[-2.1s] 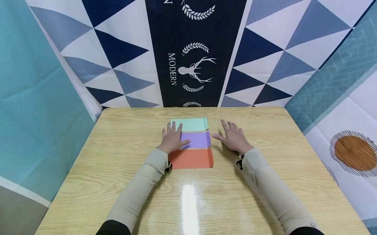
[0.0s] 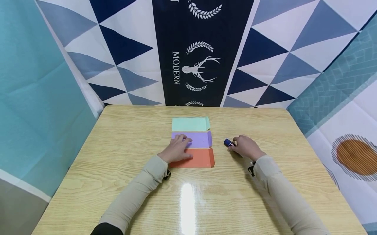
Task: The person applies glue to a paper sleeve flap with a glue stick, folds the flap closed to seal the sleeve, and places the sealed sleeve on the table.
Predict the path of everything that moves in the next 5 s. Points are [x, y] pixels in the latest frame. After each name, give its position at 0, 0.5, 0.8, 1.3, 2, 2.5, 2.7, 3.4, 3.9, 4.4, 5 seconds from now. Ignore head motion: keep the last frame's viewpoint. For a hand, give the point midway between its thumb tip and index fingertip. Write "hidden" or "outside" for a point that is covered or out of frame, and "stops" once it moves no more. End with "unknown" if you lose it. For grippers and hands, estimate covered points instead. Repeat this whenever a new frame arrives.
glue stick: [233, 145] [233, 146] [233, 146] [232, 146] [228, 142] [224, 139] [222, 138] [218, 138] [214, 140] [213, 140] [211, 141]
dark blue glue stick cap: [227, 142] [227, 143] [227, 142] [226, 142] [221, 138] [216, 135] [215, 134] [209, 135] [206, 137] [203, 137] [202, 138]
left hand: [199, 148] [199, 156] [199, 156] [199, 156] [199, 157] [199, 157] [200, 156] [202, 142] [206, 137] [208, 137] [210, 138]
right hand: [238, 145] [240, 149] [240, 150] [239, 148] [232, 144] [228, 141] [227, 139] [221, 140] [218, 141] [216, 141] [214, 142]

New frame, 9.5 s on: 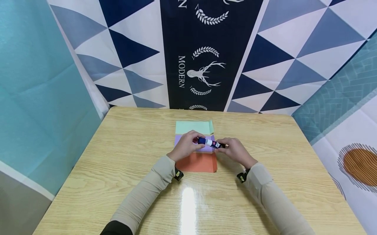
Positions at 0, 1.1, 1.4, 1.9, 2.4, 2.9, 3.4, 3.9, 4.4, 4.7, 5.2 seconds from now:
glue stick: [216, 144] [219, 143] [221, 141] [223, 139] [227, 137] [228, 138] [229, 137] [230, 136] [230, 136] stops
dark blue glue stick cap: [201, 140] [201, 141] [200, 140] [203, 141] [209, 145] [216, 148] [221, 152] [223, 154] [224, 153] [226, 152] [226, 150]
left hand: [212, 142] [209, 141] [209, 141] [211, 142] [216, 145] [223, 149] [227, 151] [228, 155] [230, 154] [233, 153] [232, 148]
right hand: [222, 147] [224, 145] [226, 145] [229, 142] [233, 140] [234, 140] [236, 140] [237, 139] stops

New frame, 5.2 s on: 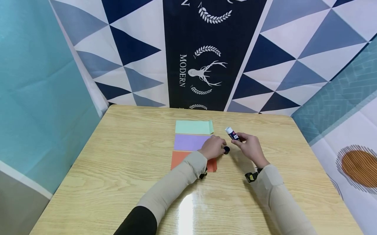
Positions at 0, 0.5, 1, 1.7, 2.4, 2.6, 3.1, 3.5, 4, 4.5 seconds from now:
glue stick: [233, 135] [230, 135] [229, 136] [226, 136] [221, 141] [220, 143] [219, 146] stops
left hand: [232, 148] [225, 143] [222, 141] [218, 136] [221, 140] [222, 141] [223, 144] [222, 145] [221, 145] [219, 143]
right hand: [239, 138] [237, 138] [235, 139] [233, 138] [228, 144] [226, 145] stops

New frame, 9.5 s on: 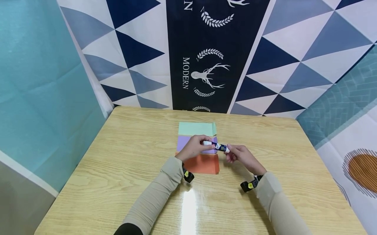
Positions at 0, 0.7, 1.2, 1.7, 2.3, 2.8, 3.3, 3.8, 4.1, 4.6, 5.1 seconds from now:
left hand: [220, 146] [221, 145] [221, 145] [221, 145] [221, 148] [220, 147] [221, 148] [221, 149] [220, 150] [212, 154] [210, 161]
right hand: [232, 149] [230, 148] [230, 145] [231, 142] [231, 141] [228, 140] [224, 144] stops

